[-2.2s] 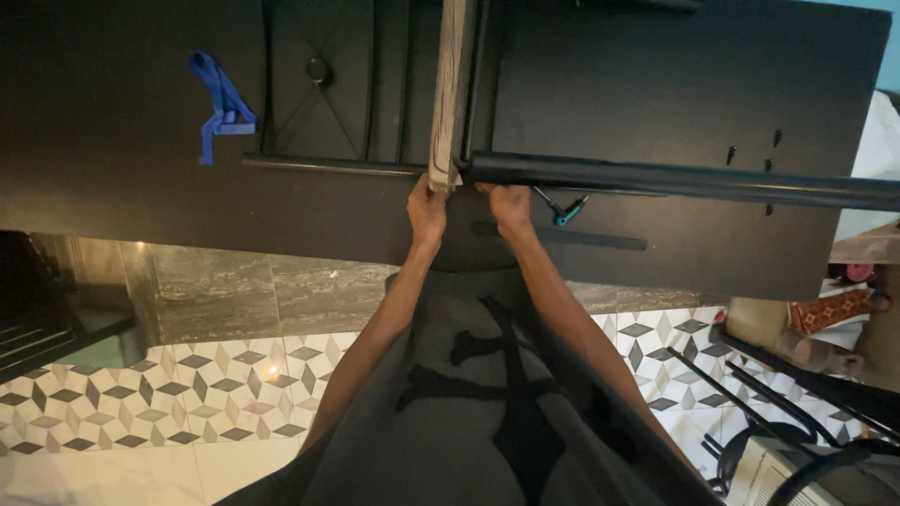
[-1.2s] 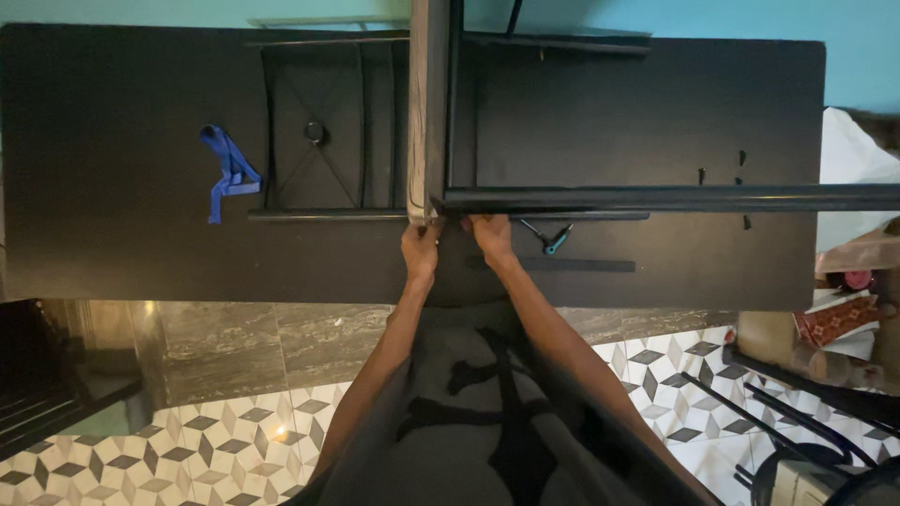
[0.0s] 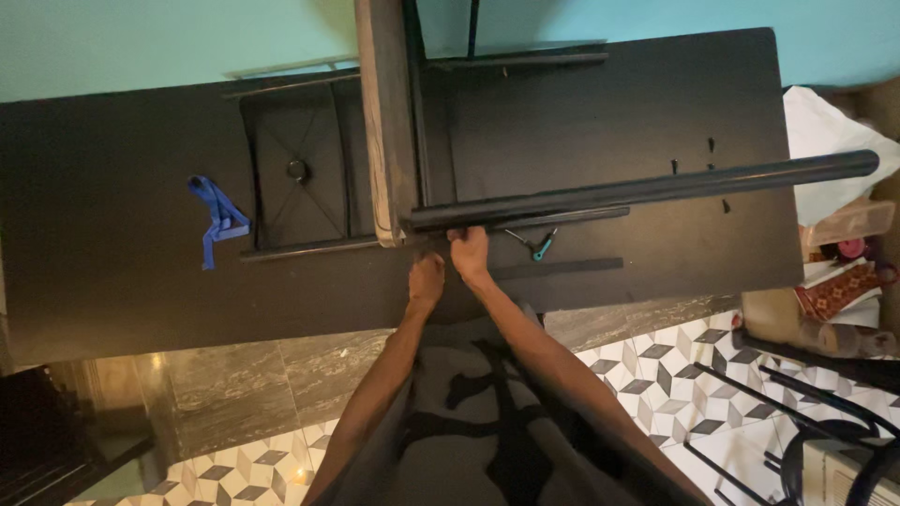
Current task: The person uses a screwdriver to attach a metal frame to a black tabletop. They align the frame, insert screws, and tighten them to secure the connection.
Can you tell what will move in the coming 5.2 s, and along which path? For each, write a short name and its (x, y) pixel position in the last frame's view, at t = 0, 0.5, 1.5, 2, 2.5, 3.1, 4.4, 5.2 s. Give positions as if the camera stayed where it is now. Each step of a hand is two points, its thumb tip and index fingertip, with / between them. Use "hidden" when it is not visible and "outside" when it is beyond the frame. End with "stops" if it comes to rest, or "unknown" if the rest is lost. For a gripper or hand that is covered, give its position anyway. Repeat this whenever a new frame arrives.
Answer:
left hand: (441, 261)/(441, 259) (470, 271)/(464, 267) (463, 269)/(457, 270) (459, 268)/(451, 269) (460, 265)/(456, 256) (461, 265)/(459, 258) (465, 262)/(464, 254) (586, 248)/(587, 240)
right hand: (454, 231)/(456, 228) (459, 235)/(454, 226) (456, 231)/(455, 228) (453, 230)/(451, 233) (452, 233)/(452, 235) (451, 229)/(454, 236) (463, 233)/(464, 231) (656, 236)/(646, 231)

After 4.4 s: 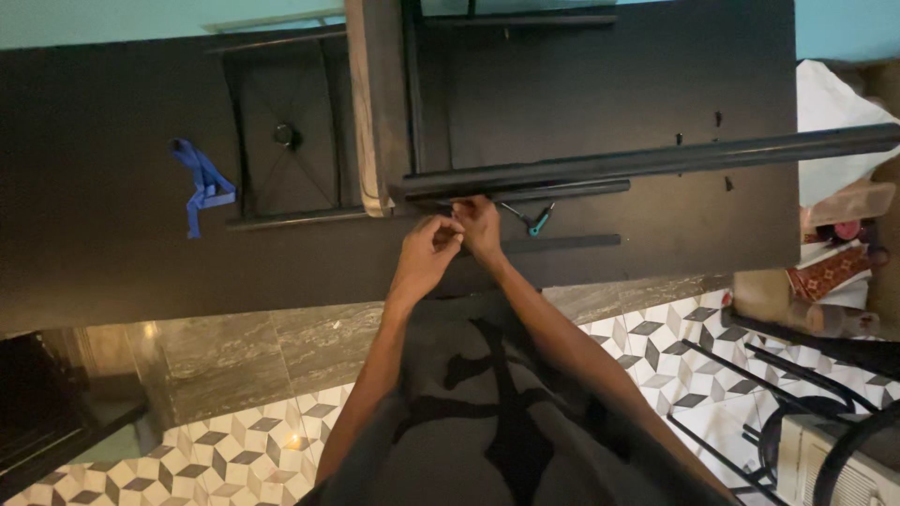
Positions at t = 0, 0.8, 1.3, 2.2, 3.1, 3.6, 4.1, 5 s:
black screw: hidden (670, 200) (744, 162) stops
left hand: (461, 237)/(460, 229) (587, 222)/(588, 214) (661, 187)/(656, 179) (669, 181)/(665, 176) (656, 188)/(645, 188) (683, 183)/(668, 177) (507, 187)/(493, 140) (464, 195)/(373, 105)
right hand: (460, 206)/(461, 203) (661, 209)/(651, 204) (714, 177)/(710, 179) (691, 194)/(692, 194) (672, 199)/(667, 197) (699, 181)/(686, 182) (624, 245)/(598, 219) (611, 214)/(592, 210)

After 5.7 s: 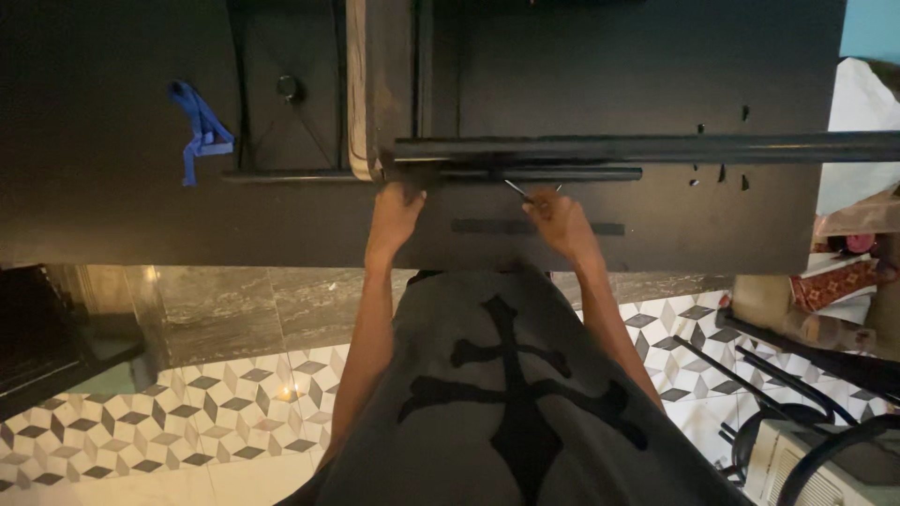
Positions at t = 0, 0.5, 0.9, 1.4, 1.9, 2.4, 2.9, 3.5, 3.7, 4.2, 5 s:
black metal chair with wooden seat: (401, 84) (402, 83) (409, 76) (411, 93) (420, 127) (430, 134) (430, 146) (434, 147) (431, 140) (445, 130) (453, 123)
left hand: (423, 194)/(414, 188) (437, 188)/(423, 171) (444, 185)/(430, 172) (446, 214)/(432, 196) (453, 248)/(434, 236) (466, 259)/(437, 250) (464, 259)/(434, 249) (466, 268)/(427, 266) (467, 270)/(428, 269) (470, 272)/(425, 274) (477, 252)/(427, 186)
right hand: (528, 207)/(535, 198) (496, 193)/(510, 177) (492, 168)/(491, 164) (501, 171)/(507, 199) (522, 176)/(527, 210) (537, 159)/(539, 196) (538, 118)/(535, 160) (548, 106)/(546, 141) (545, 101)/(544, 137) (560, 84)/(560, 126) (578, 80)/(595, 30)

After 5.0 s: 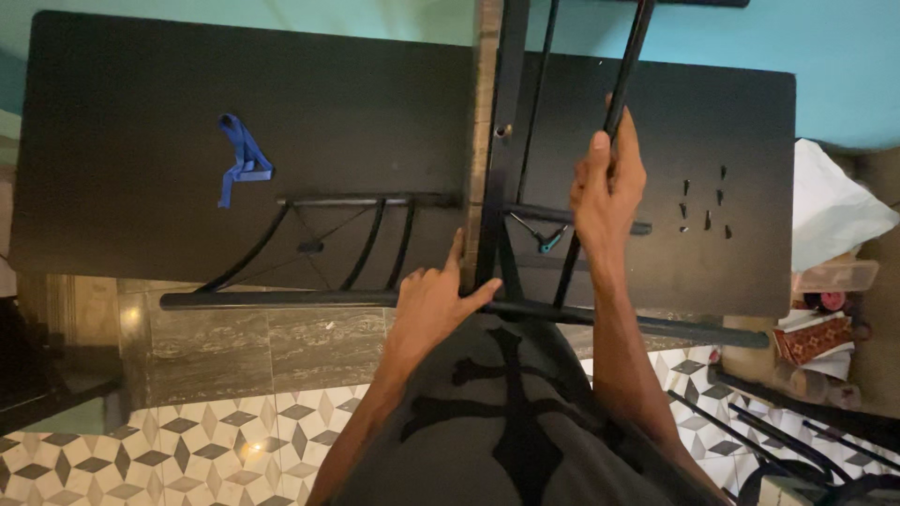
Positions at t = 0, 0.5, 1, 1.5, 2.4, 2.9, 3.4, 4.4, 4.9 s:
black metal chair with wooden seat: (492, 169) (492, 145) (474, 138) (474, 138) (470, 138) (469, 148) (476, 162) stops
teal and black T-handle screwdriver: (547, 242) (547, 242) (547, 242) (547, 242) (547, 242) (547, 242) (542, 260) (535, 259) (529, 263)
flat black metal bar: (541, 261) (541, 261) (541, 261) (541, 261) (541, 261) (541, 261) (541, 261) (541, 261) (586, 271)
left hand: (500, 286)/(454, 226) (498, 258)/(462, 225) (496, 227)/(437, 188) (467, 177)/(432, 134) (456, 164)/(433, 120) (463, 142)/(423, 108) (472, 148)/(414, 103) (476, 146)/(476, 88) (470, 139)/(477, 86)
right hand: (597, 140)/(609, 103) (594, 90)/(604, 60) (570, 60)/(576, 30) (563, 49)/(561, 31) (567, 70)/(579, 44) (578, 283)/(567, 292) (532, 268)/(541, 245) (532, 268)/(540, 249) (571, 286)/(575, 271)

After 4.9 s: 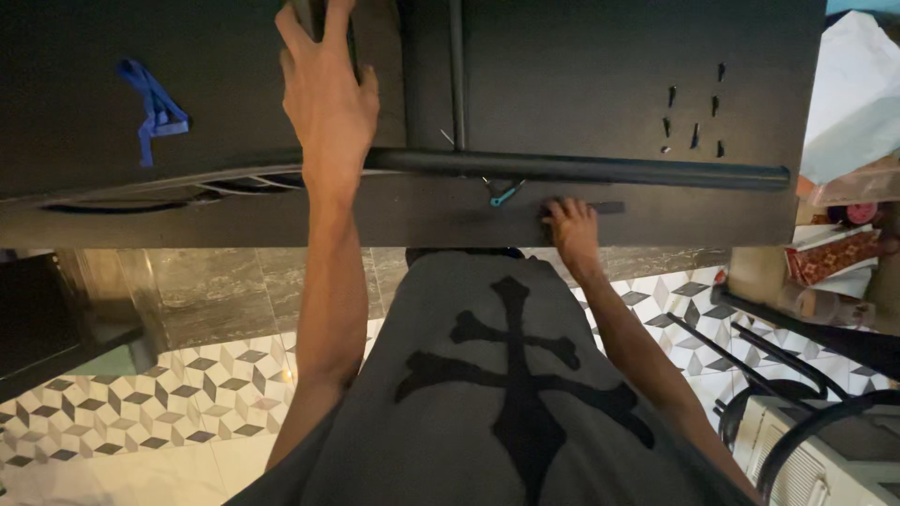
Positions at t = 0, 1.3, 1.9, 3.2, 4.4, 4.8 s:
black metal chair with wooden seat: (377, 98) (348, 89) (358, 84) (356, 73) (347, 54) (336, 52)
teal and black T-handle screwdriver: (501, 195) (494, 181) (497, 193) (514, 293) (495, 298) (485, 287)
flat black metal bar: (541, 211) (561, 208) stops
left hand: (364, 65)/outside (474, 202)/(480, 127) (471, 187)/(479, 146) (464, 177)/(490, 124) (472, 174)/(496, 134) (462, 186)/(490, 128)
right hand: (548, 219)/(552, 202) (491, 197)/(496, 184) (491, 209)/(503, 188) (507, 291)/(506, 278) (486, 288)/(489, 275) (476, 287)/(487, 276)

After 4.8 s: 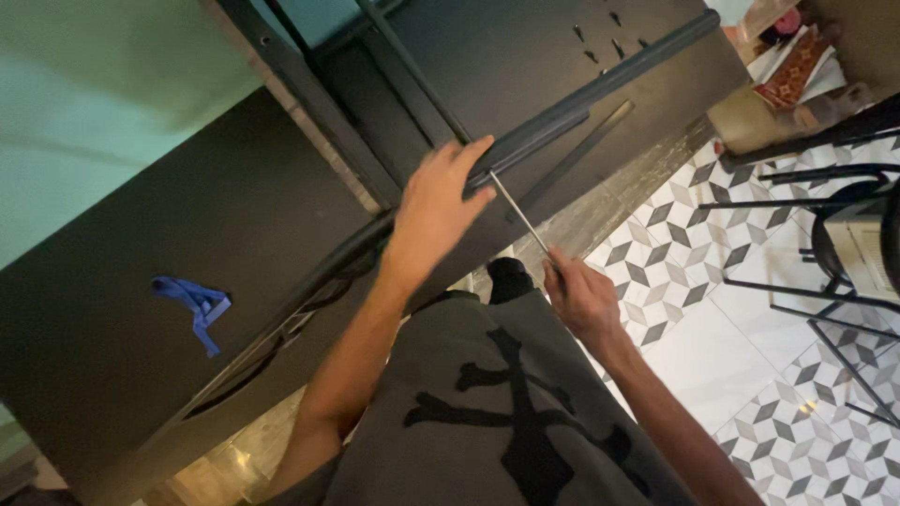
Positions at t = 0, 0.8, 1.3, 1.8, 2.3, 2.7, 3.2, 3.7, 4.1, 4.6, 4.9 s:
left hand: (488, 184)/(483, 126) (526, 213)/(531, 222) (514, 203)/(526, 205) (511, 198)/(520, 200) (490, 178)/(506, 173) (483, 177)/(501, 174) (476, 175)/(496, 171) (480, 176)/(497, 170) (477, 177)/(497, 171) (467, 176)/(492, 169) (468, 173)/(482, 173)
right hand: (544, 265)/(549, 249) (593, 275)/(553, 279) (565, 279)/(576, 258) (596, 276)/(561, 266) (573, 281)/(570, 261) (573, 285)/(565, 255) (576, 298)/(589, 253) (565, 297)/(560, 273) (566, 291)/(569, 266) (562, 293)/(572, 262) (572, 297)/(576, 272)

